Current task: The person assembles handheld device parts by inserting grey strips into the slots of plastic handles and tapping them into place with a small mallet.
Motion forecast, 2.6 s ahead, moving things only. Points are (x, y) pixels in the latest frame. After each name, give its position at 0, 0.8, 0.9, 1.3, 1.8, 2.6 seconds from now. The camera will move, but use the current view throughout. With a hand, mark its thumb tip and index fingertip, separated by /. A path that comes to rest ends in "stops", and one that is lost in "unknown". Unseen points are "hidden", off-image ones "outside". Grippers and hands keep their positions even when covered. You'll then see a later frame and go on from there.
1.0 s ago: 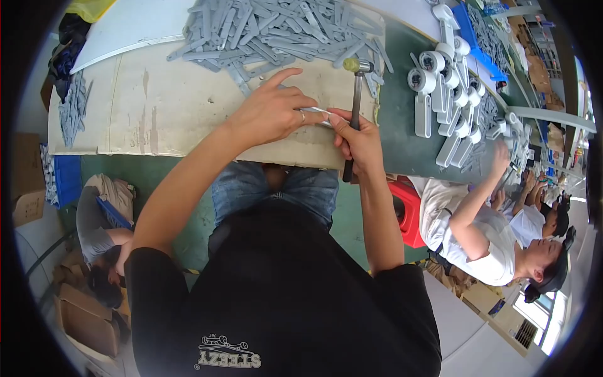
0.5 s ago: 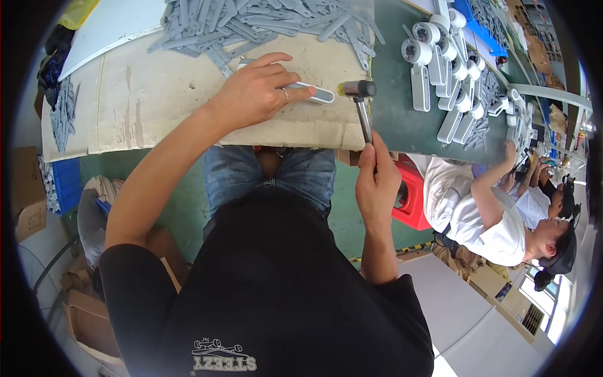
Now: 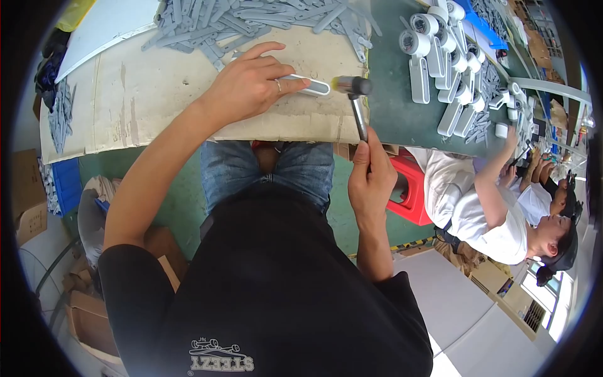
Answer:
small mallet with yellow and black head: (358, 112) (358, 102) (363, 98) (347, 96) (346, 99) (335, 106)
white plastic device handle with grey insert: (286, 79) (315, 77) (315, 76) (314, 77) (317, 78) (308, 83)
left hand: (287, 91)/(308, 84) (278, 100)/(289, 83) (278, 96)/(291, 80) (275, 96)/(293, 78) (272, 95)/(291, 78) (280, 99)/(271, 57)
right hand: (357, 144)/(359, 126) (363, 140)/(365, 120) (366, 137)/(369, 117) (358, 135)/(363, 112) (359, 137)/(365, 113) (335, 142)/(335, 112)

